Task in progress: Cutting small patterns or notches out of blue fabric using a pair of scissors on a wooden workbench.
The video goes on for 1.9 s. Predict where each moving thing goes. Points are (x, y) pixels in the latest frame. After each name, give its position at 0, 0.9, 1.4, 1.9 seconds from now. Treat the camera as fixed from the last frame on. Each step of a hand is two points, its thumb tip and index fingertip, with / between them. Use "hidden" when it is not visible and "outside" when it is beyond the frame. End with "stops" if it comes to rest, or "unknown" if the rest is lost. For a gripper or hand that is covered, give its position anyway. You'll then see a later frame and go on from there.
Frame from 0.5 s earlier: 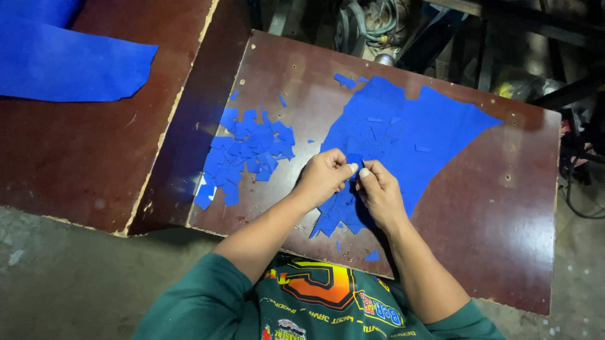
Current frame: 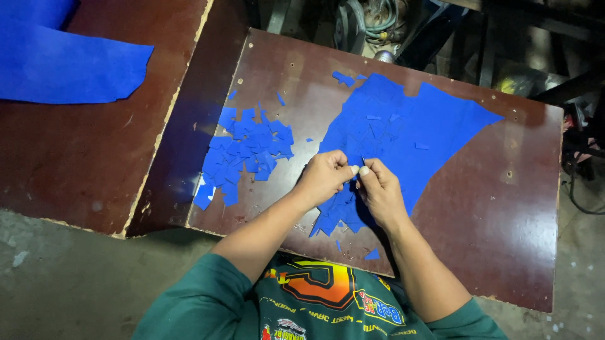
small black scissors: (363, 166) (371, 163) (375, 162) (420, 163)
small blue fabric piece: (354, 161) (299, 134) hidden hidden
left hand: (352, 171)/(348, 175) (297, 141)/(298, 147) (337, 200)/(325, 174) (313, 189)/(318, 181)
right hand: (364, 170)/(355, 172) (372, 163)/(362, 165) (375, 160)/(364, 161) (421, 166)/(428, 157)

